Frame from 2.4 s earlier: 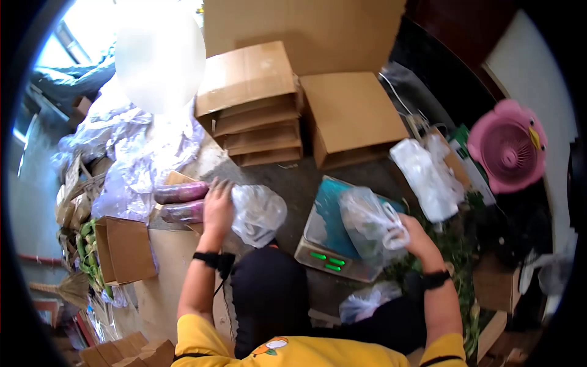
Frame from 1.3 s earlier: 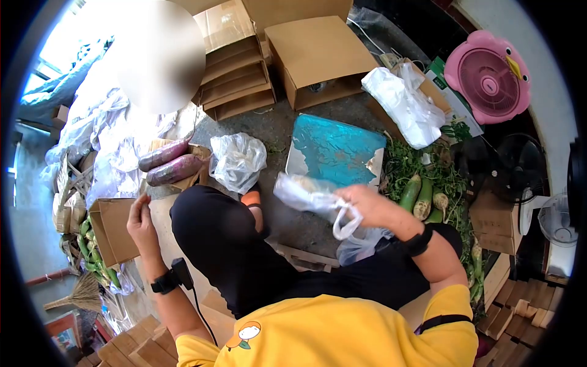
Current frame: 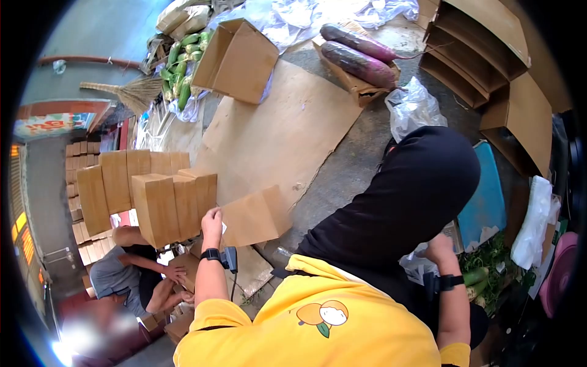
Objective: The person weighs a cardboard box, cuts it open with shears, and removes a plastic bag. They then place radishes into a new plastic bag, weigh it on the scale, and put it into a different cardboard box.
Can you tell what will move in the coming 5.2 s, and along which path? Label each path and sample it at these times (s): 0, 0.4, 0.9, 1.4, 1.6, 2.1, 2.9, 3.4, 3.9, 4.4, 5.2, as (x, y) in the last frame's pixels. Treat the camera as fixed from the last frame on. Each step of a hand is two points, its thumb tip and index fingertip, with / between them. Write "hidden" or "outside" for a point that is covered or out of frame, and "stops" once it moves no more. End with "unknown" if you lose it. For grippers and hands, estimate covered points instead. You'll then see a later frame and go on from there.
knotted clear plastic bag of vegetables: (418, 264) (429, 260) stops
taped brown cardboard box: (254, 217) (254, 219) (254, 219) (254, 219) (254, 219) (273, 207) (273, 196) (262, 172) (259, 160) (285, 137) (505, 96)
small white label with red print: (223, 228) (219, 222) (219, 223) (207, 237) (230, 238) (230, 238) (230, 238) (230, 238) (230, 238) (230, 238) hidden
left hand: (219, 212)/(220, 209) (241, 243)/(249, 245) (216, 225)/(209, 231) (211, 246)/(209, 246) (220, 249)/(220, 254) (245, 225)/(253, 224) (245, 225)/(254, 224) (229, 195)/(237, 194) (212, 157)/(222, 155) (218, 170)/(221, 154) (413, 267)/(447, 132)
right hand: (419, 255)/(427, 236) (444, 234)/(445, 227) (453, 234)/(455, 226) (468, 245)/(470, 241) (500, 238)/(503, 232) (391, 159)/(385, 146) (320, 177)/(313, 174) (295, 141)/(301, 137) (298, 134)/(314, 138) (349, 105)/(341, 113) (564, 127)/(554, 114)

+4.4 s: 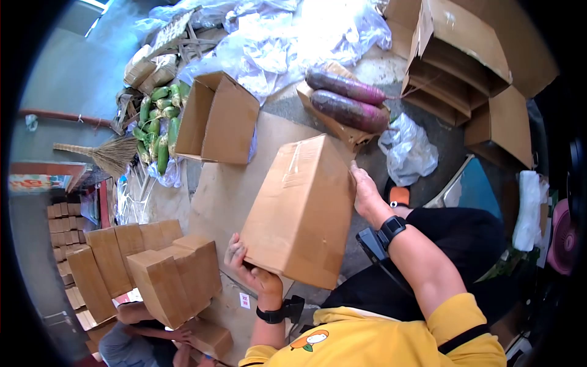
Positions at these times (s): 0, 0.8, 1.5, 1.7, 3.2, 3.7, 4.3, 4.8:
taped brown cardboard box: (300, 211) (523, 174) (536, 231) (518, 232) (484, 229) (496, 211) (489, 212) (487, 214)
left hand: (248, 268)/(242, 246) (482, 336)/(515, 291) (552, 205)/(550, 184) (531, 199)/(529, 185) (475, 178)/(472, 193) (504, 167)/(499, 160) (508, 171)/(502, 167) (502, 184)/(503, 173)
right hand: (353, 162)/(344, 170) (554, 152)/(546, 146) (535, 269)/(533, 266) (519, 270)/(517, 267) (522, 237)/(513, 249) (510, 244)/(506, 242) (527, 262)/(525, 259) (480, 254)/(478, 255)

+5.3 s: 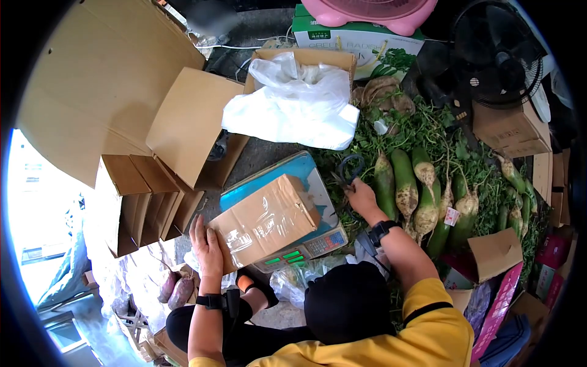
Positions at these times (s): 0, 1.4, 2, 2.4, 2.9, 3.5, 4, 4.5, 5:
taped brown cardboard box: (263, 223) (296, 214) (289, 217) (283, 225) (281, 227) (264, 227) (222, 246) (214, 259) (222, 256)
large dark-handled shears: (348, 176) (333, 180) (332, 184) (333, 193) (333, 198) (339, 214) (245, 207) (190, 251) (185, 248)
left hand: (209, 230)/(202, 216) (284, 190)/(292, 185) (286, 188)/(290, 184) (288, 190)/(291, 185) (288, 188)/(289, 185) (281, 187)/(285, 176) (219, 274)/(210, 265) (223, 279)/(212, 270) (230, 280)/(219, 268)
right hand: (347, 189)/(352, 187) (329, 186)/(334, 186) (331, 190)/(336, 190) (331, 199)/(337, 195) (332, 204)/(340, 204) (335, 220)/(344, 219) (249, 209)/(255, 204) (193, 254)/(193, 255) (190, 255)/(193, 255)

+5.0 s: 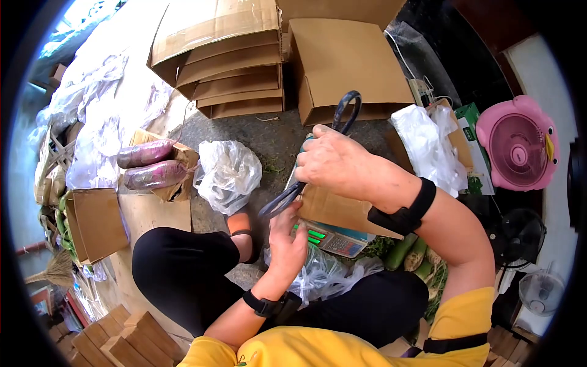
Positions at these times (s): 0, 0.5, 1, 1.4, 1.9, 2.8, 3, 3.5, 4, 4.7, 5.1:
taped brown cardboard box: (341, 204) (347, 205) (354, 203) (357, 197) (354, 199) (359, 203) (361, 206) (364, 204) (369, 207) (378, 211) (384, 213)
large dark-handled shears: (314, 161) (304, 161) (307, 155) (321, 142) (359, 171) (346, 195) (347, 198) (376, 206) (410, 215) (446, 223) (393, 222)
left hand: (301, 226)/(298, 206) (304, 231)/(299, 206) (296, 232)/(294, 204) (297, 232)/(299, 205) (306, 211)/(305, 186) (302, 196)/(298, 195) (301, 197)/(298, 189) (302, 193)/(299, 192) (303, 194)/(301, 193) (301, 197)/(300, 195) (300, 202)/(301, 202)
right hand: (312, 173)/(316, 175) (305, 176)/(310, 177) (309, 173)/(313, 173) (320, 156)/(323, 157) (362, 175)/(362, 174) (346, 199)/(347, 199) (346, 201)/(346, 200) (379, 207)/(379, 208) (413, 218)/(410, 217) (443, 238)/(444, 239) (389, 224)/(389, 226)

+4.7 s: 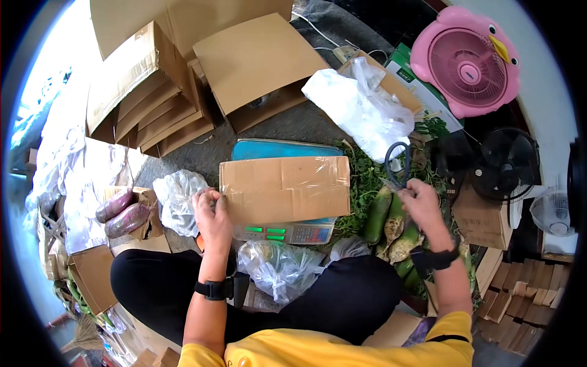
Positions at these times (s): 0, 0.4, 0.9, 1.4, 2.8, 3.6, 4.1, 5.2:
taped brown cardboard box: (285, 189) (287, 190) (286, 189) (286, 182) (272, 184) (275, 190) (283, 192) (278, 189)
small white label with red print: hidden hidden hidden hidden hidden (202, 342) (212, 361) hidden
large dark-handled shears: (400, 176) (355, 195) hidden hidden hidden hidden hidden hidden
left hand: (221, 200)/(219, 199) (219, 205)/(219, 204) (225, 198)/(221, 195) (234, 201)/(230, 192) (253, 218)/(253, 200) (209, 349)/(210, 345) (216, 364)/(218, 362) (98, 297)/(94, 284)
right hand: (402, 193)/(405, 194) (351, 198)/(352, 200) (352, 175)/(349, 165) (347, 163)/(338, 155) (308, 213)/(297, 195) (312, 200)/(299, 187) (297, 200)/(293, 191) (309, 207)/(313, 199)

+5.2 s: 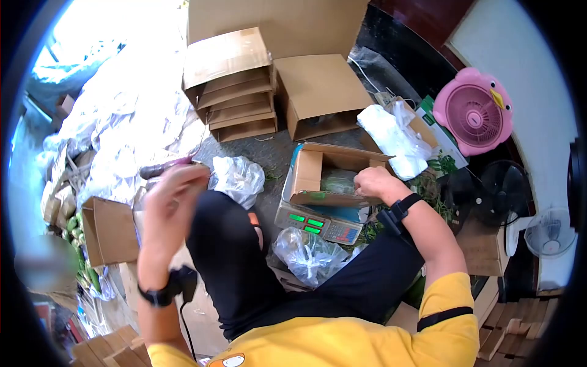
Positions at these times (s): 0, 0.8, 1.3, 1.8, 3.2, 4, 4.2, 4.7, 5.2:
taped brown cardboard box: (338, 176) (352, 173) (341, 179) (340, 175) (339, 161) (348, 179) (353, 177) (338, 111) (212, 13)
white plastic bag of green radishes: (339, 183) (339, 183) (313, 184) (319, 183) (327, 171) (374, 128) (412, 103) (478, 175) (438, 188)
left hand: (195, 188)/(203, 172) (316, 193)/(308, 187) (314, 195)/(305, 193) (311, 193)/(300, 191) (314, 192)/(305, 186) (313, 193)/(310, 191) (317, 194)/(313, 192) (298, 138)/(293, 138) (233, 28)/(237, 28)
right hand: (359, 192)/(361, 188) (388, 187)/(393, 180) (332, 195)/(325, 181) (336, 186)/(323, 167) (334, 155)/(332, 162) (423, 71)/(415, 73) (484, 26)/(479, 30) (533, 80)/(528, 71) (483, 132)/(481, 135)

